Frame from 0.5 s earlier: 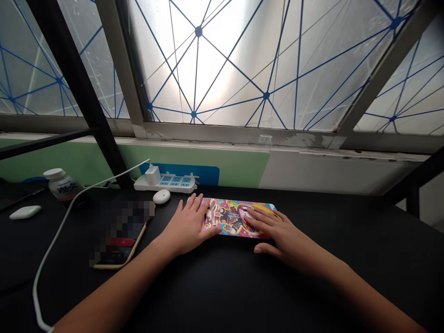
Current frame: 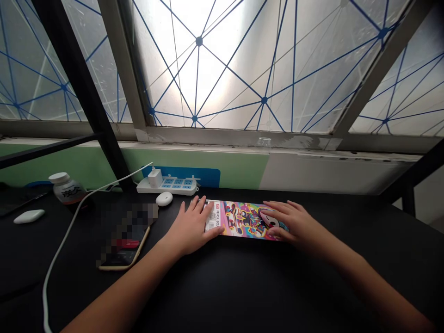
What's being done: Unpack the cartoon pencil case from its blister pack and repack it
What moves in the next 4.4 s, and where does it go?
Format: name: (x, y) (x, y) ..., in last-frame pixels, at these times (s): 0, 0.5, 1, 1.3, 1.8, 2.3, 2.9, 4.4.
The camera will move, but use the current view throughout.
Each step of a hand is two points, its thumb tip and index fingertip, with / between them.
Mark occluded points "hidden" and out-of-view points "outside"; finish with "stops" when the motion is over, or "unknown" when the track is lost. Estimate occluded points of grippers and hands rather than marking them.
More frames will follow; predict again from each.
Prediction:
cartoon pencil case: hidden (227, 219) (225, 219) (225, 219) (225, 219) (225, 218) (221, 217) (240, 262)
clear plastic blister tray: hidden (229, 221) (220, 214) stops
colorful printed backing card: (246, 220) (291, 227) (300, 238) (367, 272) (257, 265) (254, 213) stops
left hand: (223, 228)/(213, 203) (222, 228)/(213, 203) (235, 236)/(230, 212) (224, 228)/(222, 209) (223, 223)/(224, 208) (218, 219)/(220, 203) (215, 217)/(215, 201) (202, 276)/(198, 232)
right hand: (265, 233)/(258, 216) (279, 247)/(268, 225) (261, 247)/(247, 224) (317, 256)/(290, 233) (211, 316)/(195, 265) (247, 221)/(243, 218) (245, 221)/(244, 206) (282, 277)/(269, 244)

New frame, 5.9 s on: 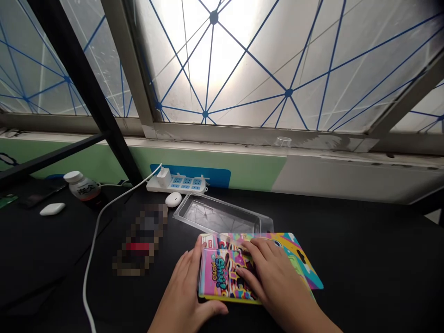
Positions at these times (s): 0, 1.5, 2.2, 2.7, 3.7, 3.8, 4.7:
cartoon pencil case: (237, 276) (240, 272) (254, 277) (255, 274) (226, 215) (226, 215) (224, 224)
colorful printed backing card: (277, 252) (277, 252) (277, 252) (277, 252) (259, 264) (261, 264) (319, 256)
left hand: (217, 300)/(199, 240) (216, 291)/(209, 245) (202, 282)/(202, 249) (221, 306)/(209, 254) (224, 218)/(218, 201) (230, 214)/(222, 199) (226, 222)/(226, 208)
right hand: (241, 267)/(240, 247) (266, 264)/(260, 263) (309, 306)/(298, 252) (307, 295)/(304, 265) (253, 253)/(243, 243) (249, 273)/(238, 248) (283, 228)/(295, 238)

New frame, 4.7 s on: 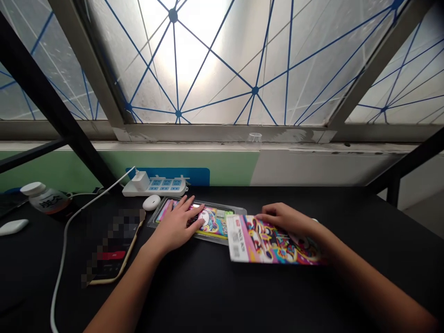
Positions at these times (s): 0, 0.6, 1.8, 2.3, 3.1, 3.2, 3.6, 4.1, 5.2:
cartoon pencil case: (201, 222) (203, 222) (188, 229) (199, 237) (214, 247) (214, 247) (214, 246) (219, 235) hidden
clear plastic blister tray: (203, 223) (203, 225) (191, 230) (200, 238) (216, 251) (216, 250) (216, 249) (221, 234) hidden
colorful printed backing card: (277, 240) (284, 232) (250, 232) (238, 225) (222, 272) (222, 272) (222, 270) (225, 214) (226, 233)
left hand: (203, 220)/(204, 206) (204, 222)/(205, 207) (190, 203)/(198, 193) (191, 200)/(189, 195) (180, 252)/(183, 231) (185, 260)/(183, 232) (184, 260)/(179, 227) (177, 254)/(181, 231) (173, 245)/(171, 235)
right hand: (255, 219)/(267, 227) (266, 208)/(274, 219) (241, 222)/(242, 208) (255, 210)/(256, 203) (269, 283)/(264, 264) (267, 282)/(262, 250) (258, 258)/(254, 233) (261, 241)/(273, 212) (209, 292)/(204, 235)

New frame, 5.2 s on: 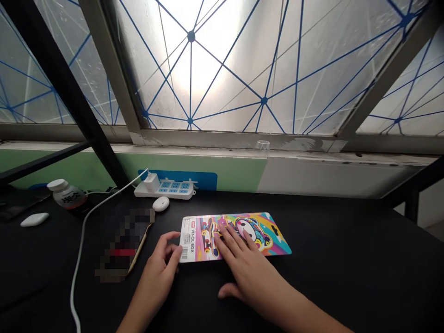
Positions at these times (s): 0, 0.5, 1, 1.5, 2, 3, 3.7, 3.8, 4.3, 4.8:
cartoon pencil case: hidden (202, 239) (211, 232) (219, 225) (219, 225) (221, 217) (225, 234) (227, 257) (230, 281) (246, 300)
clear plastic blister tray: hidden (202, 241) (184, 223) (224, 215) stops
colorful printed backing card: (234, 237) (265, 235) (260, 228) (303, 236) (262, 285) (236, 271) stops
left hand: (183, 244)/(180, 236) (183, 244)/(184, 244) (222, 225)/(216, 206) (214, 220)/(210, 205) (219, 213)/(215, 200) (219, 213)/(218, 205) (208, 231)/(217, 215) (209, 248)/(217, 233) (199, 275)/(194, 237) (203, 289)/(192, 234)
right hand: (216, 295)/(211, 238) (253, 265)/(238, 237) (228, 254)/(217, 227) (289, 238)/(268, 225) (231, 305)/(211, 274) (236, 222)/(236, 206) (257, 231)/(251, 221) (268, 247)/(258, 238) (258, 278)/(252, 254) (277, 236)/(273, 229)

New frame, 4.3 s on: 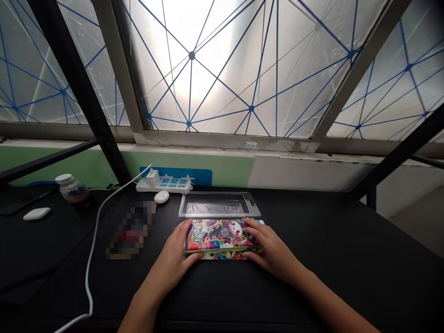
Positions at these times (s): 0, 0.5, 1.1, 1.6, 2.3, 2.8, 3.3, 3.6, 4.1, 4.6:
cartoon pencil case: (223, 236) (233, 244) (232, 238) (232, 236) (218, 234) (220, 230) (231, 242) (231, 244) (232, 237) (223, 198)
left hand: (198, 249)/(193, 220) (202, 260)/(192, 216) (204, 245)/(198, 228) (205, 243)/(198, 234) (202, 251)/(198, 216) (202, 246)/(195, 217) (201, 252)/(197, 224) (189, 239)/(190, 222) (199, 246)/(193, 219) (205, 206)/(195, 189)
right hand: (246, 250)/(242, 231) (261, 216)/(259, 212) (265, 247)/(257, 231) (261, 231)/(257, 222) (227, 224)/(229, 226) (230, 224)/(232, 220) (268, 291)/(261, 238) (269, 255)/(263, 231) (268, 255)/(265, 231) (249, 210)/(247, 194)

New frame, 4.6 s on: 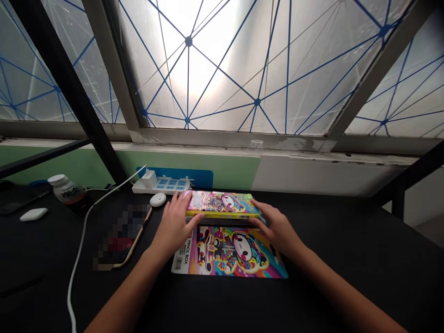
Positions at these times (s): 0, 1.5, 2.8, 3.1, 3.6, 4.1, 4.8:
cartoon pencil case: (222, 204) (212, 228) (212, 228) (212, 228) (212, 228) (224, 234) hidden
clear plastic blister tray: (221, 220) (221, 220) (221, 220) (221, 220) (221, 220) (223, 236) hidden
colorful printed backing card: (228, 252) (245, 283) (296, 240) (303, 237) (290, 247) (290, 246) (245, 237)
left hand: (202, 212)/(193, 193) (213, 213)/(205, 199) (221, 225)/(224, 211) (220, 225)/(224, 212) (232, 230)/(233, 215) (212, 201)/(216, 198) (199, 196)/(210, 195)
right hand: (253, 218)/(251, 199) (233, 252)/(237, 250) (257, 220)/(258, 218) (264, 220)/(264, 217) (247, 223)/(248, 217) (246, 224)/(247, 221) (202, 219)/(208, 214)

